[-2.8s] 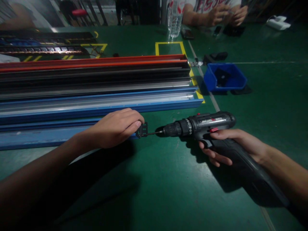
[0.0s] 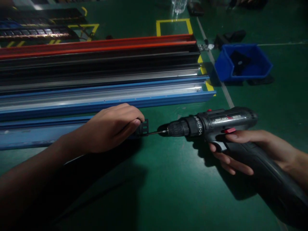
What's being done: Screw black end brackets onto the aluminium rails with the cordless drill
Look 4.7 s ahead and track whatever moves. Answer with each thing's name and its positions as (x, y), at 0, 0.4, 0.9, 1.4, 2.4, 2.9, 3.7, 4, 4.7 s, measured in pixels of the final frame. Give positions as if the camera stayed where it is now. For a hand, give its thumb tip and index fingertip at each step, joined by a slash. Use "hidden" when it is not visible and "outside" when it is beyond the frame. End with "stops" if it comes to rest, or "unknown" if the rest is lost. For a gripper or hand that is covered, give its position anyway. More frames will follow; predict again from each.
black cordless drill: (231, 131) (231, 131) (230, 132) (233, 135) (232, 137) (234, 138) (231, 136) stops
right hand: (224, 136)/(212, 149) (224, 136)/(213, 150) (226, 139)/(212, 151) (226, 144)/(217, 156) (225, 146)/(217, 157) (228, 147)/(220, 157) (224, 143)/(213, 154) stops

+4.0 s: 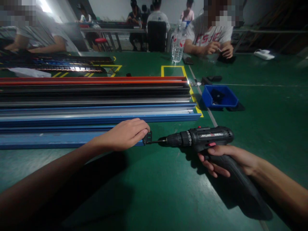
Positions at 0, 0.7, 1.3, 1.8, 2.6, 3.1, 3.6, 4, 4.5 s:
right hand: (207, 151)/(201, 160) (207, 149)/(200, 159) (207, 147)/(200, 158) (207, 147)/(201, 156) (208, 146)/(200, 156) (209, 146)/(200, 156) (207, 146)/(200, 156) stops

